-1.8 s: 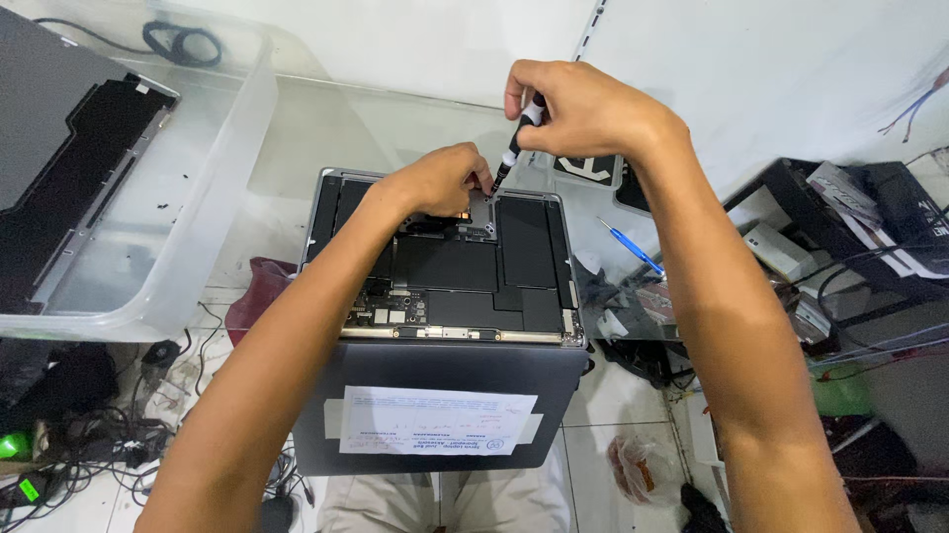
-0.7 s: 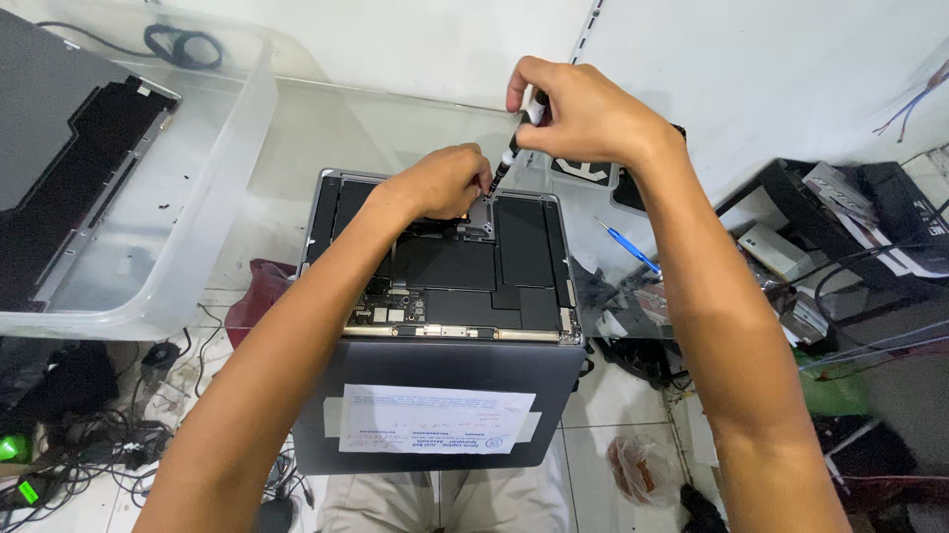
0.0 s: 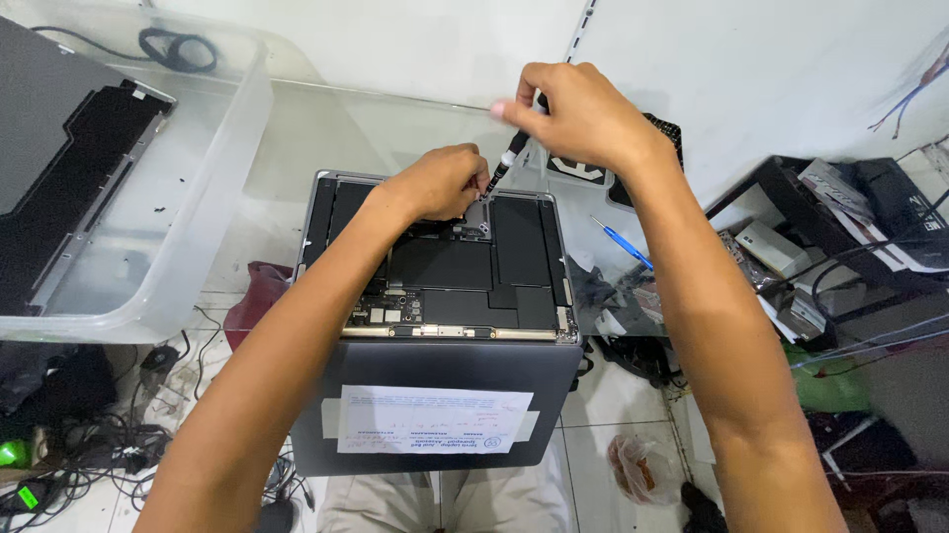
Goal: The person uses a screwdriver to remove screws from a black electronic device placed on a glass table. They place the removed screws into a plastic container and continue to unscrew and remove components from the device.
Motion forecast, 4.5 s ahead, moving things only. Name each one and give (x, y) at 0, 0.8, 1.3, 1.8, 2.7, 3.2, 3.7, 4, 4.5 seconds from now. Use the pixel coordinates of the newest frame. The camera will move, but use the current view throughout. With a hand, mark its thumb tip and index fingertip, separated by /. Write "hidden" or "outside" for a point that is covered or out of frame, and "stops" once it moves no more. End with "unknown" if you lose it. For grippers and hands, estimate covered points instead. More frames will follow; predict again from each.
black and white precision screwdriver: (516, 147) (519, 146) (557, 95) (475, 84) (140, 150) (391, 95) (485, 143) (474, 145) (469, 146)
left hand: (466, 187)/(481, 193) (476, 193)/(480, 192) (472, 172)/(469, 175) (282, 112)/(257, 125) (138, 189)/(148, 174) (349, 149)/(362, 149) (464, 181)/(457, 186) (457, 181)/(444, 189) (451, 184)/(440, 192)
right hand: (496, 109)/(529, 120) (528, 116)/(531, 125) (576, 57)/(585, 75) (492, 46)/(500, 68) (127, 104)/(154, 119) (396, 57)/(405, 58) (487, 114)/(500, 114) (477, 116)/(486, 115) (468, 119)/(479, 118)

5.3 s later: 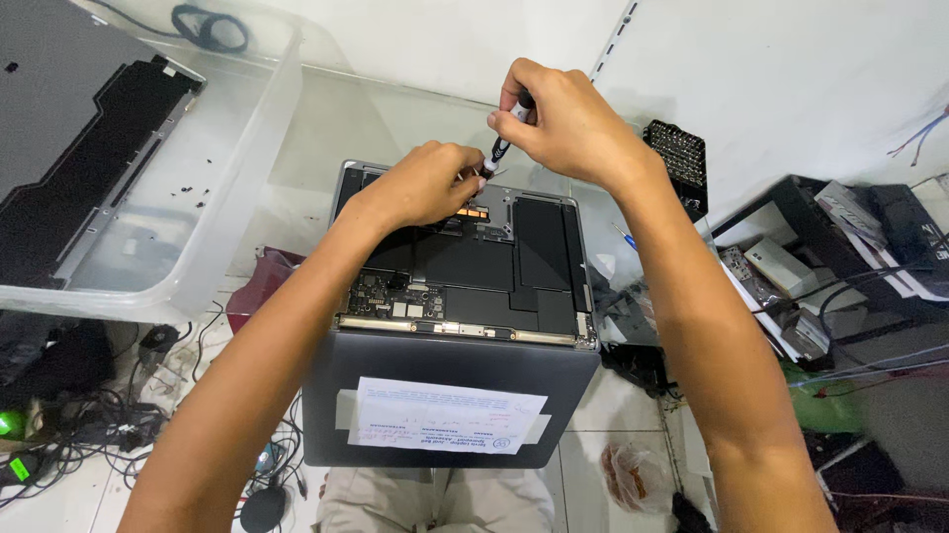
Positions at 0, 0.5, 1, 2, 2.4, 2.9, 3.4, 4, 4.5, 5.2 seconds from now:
black and white precision screwdriver: (503, 144) (494, 146) (496, 146) (495, 143) (489, 146) (492, 149) (492, 148) (492, 149) (494, 146) (522, 138)
left hand: (478, 182)/(464, 190) (450, 178)/(468, 197) (447, 182)/(471, 192) (452, 180)/(470, 191) (439, 182)/(467, 192) (440, 183)/(467, 200) (443, 189)/(464, 198) (451, 193)/(461, 199) (461, 197)/(458, 196) (462, 193)/(467, 197)
right hand: (493, 122)/(510, 119) (491, 133)/(501, 127) (496, 133)/(505, 130) (474, 113)/(504, 123) (505, 143)/(488, 121) (472, 141)/(497, 123) (507, 134)/(493, 120) (510, 145)/(494, 119) (510, 134)/(496, 120) (524, 113)/(530, 115)

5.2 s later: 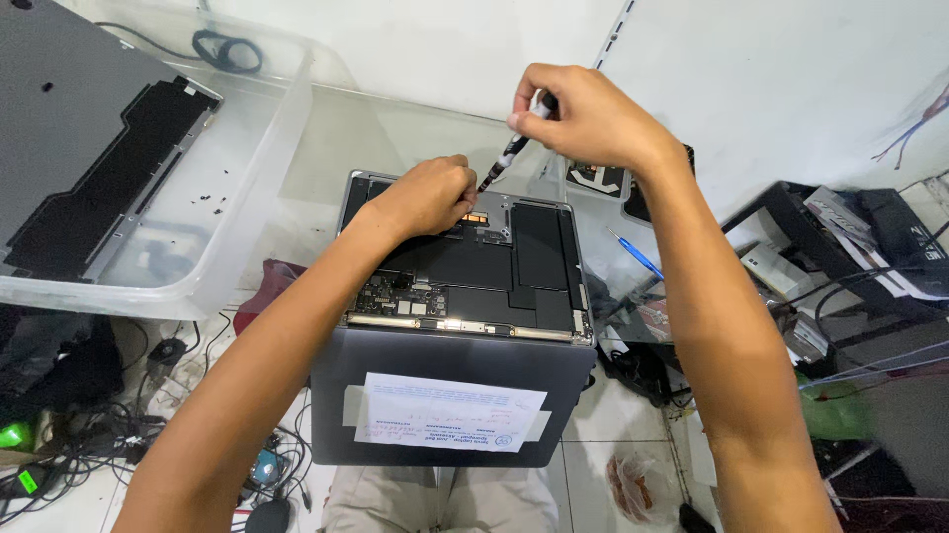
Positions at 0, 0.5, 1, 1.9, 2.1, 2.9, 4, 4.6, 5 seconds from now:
black and white precision screwdriver: (516, 145) (376, 42) (214, 120) (466, 157) (459, 160) (450, 158) (444, 161) stops
left hand: (461, 200)/(466, 204) (210, 133)/(215, 140) (180, 185)/(187, 169) (447, 201)/(438, 207) (440, 202)/(427, 211) (438, 205)/(424, 216) (438, 218)/(435, 202) (444, 214)/(422, 208) (442, 214)/(422, 208)
right hand: (517, 122)/(522, 124) outside/(406, 8) (204, 83)/(232, 87) (458, 136)/(475, 127) (452, 142)/(466, 132) (435, 155)/(450, 141) (448, 152)/(438, 140) (400, 141)/(446, 147) (413, 139)/(447, 148)

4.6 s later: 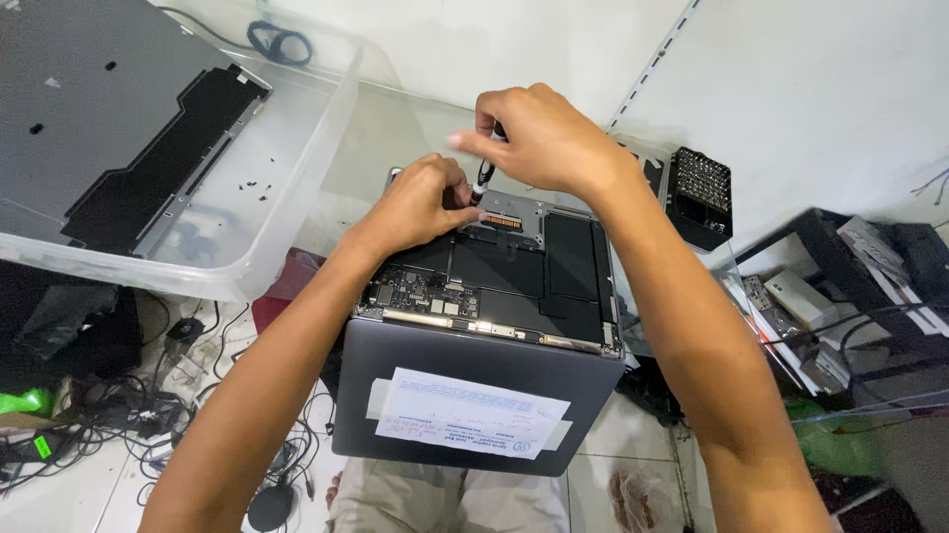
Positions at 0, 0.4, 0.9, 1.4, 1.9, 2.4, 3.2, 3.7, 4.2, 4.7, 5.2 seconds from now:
black and white precision screwdriver: (486, 167) (487, 167) (486, 167) (488, 170) (496, 161) (537, 12) (353, 125) (532, 163) (499, 166) (497, 167) (487, 170)
left hand: (481, 215)/(460, 208) (479, 215)/(460, 207) (481, 222)/(470, 200) (489, 224)/(459, 210) (466, 223)/(463, 216) (410, 156)/(389, 180) (275, 136)/(256, 132) (500, 207)/(480, 208) (477, 207)/(448, 216) (477, 210)/(456, 220) (465, 199)/(480, 190)
right hand: (451, 140)/(493, 149) (463, 139)/(494, 150) (501, 161)/(485, 146) (458, 142)/(494, 143) (489, 123)/(509, 134) outside (371, 101)/(372, 101) (539, 134)/(554, 133) (500, 141)/(511, 136) (496, 143)/(508, 137) (472, 155)/(500, 139)

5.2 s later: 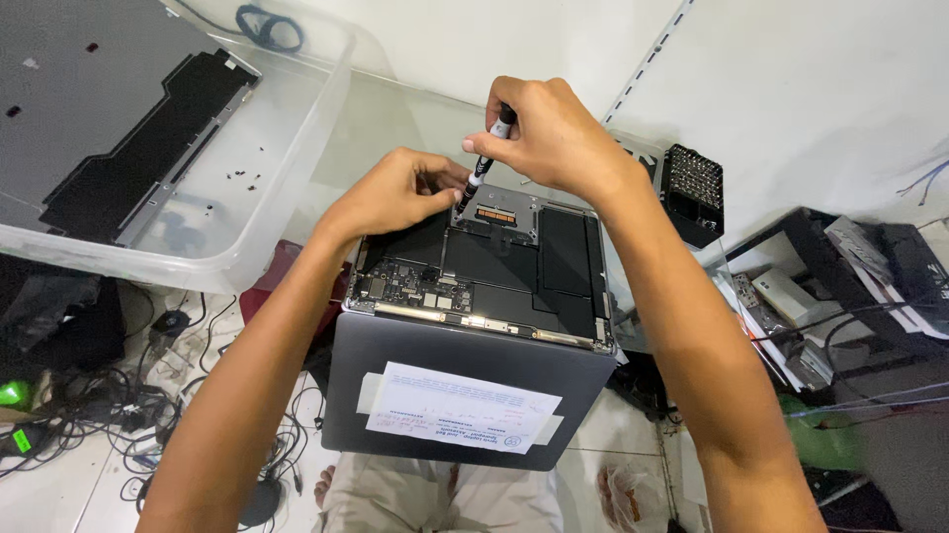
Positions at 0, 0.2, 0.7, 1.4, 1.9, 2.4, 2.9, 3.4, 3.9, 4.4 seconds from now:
left hand: (460, 192)/(475, 184) (460, 197)/(471, 193) (463, 203)/(472, 193) (472, 194)/(483, 181) (467, 198)/(479, 187) (469, 206)/(464, 193) (462, 213)/(461, 196) (445, 205)/(457, 197) (433, 207)/(447, 211) (430, 207)/(445, 214)
right hand: (468, 147)/(496, 132) (475, 153)/(489, 140) (478, 151)/(489, 139) (484, 129)/(491, 134) (483, 136)/(488, 142) (475, 140)/(482, 141) (479, 146)/(478, 135) (472, 147)/(484, 135) (476, 146)/(469, 139) (473, 130)/(487, 134)

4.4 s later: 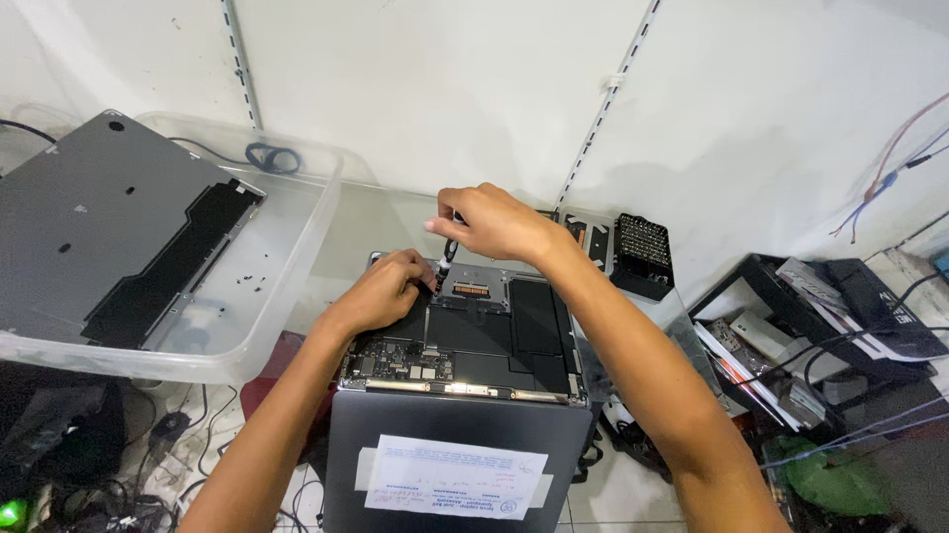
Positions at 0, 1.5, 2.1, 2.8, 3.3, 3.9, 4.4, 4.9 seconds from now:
black and white precision screwdriver: (448, 255) (450, 256) (450, 258) (456, 252) (472, 213) (299, 217) (272, 237) (485, 222)
left hand: (412, 289)/(426, 293) (426, 291)/(428, 292) (423, 291)/(431, 292) (432, 295)/(430, 290) (423, 264)/(422, 263) (220, 263)/(213, 266) (220, 271)/(221, 270) (449, 259)/(452, 257)
right hand: (438, 225)/(451, 226) (447, 228)/(454, 232) (451, 241)/(449, 231) (459, 230)/(466, 226) (484, 191)/(483, 187) (307, 196)/(311, 192) (274, 218)/(279, 212) (481, 201)/(493, 190)

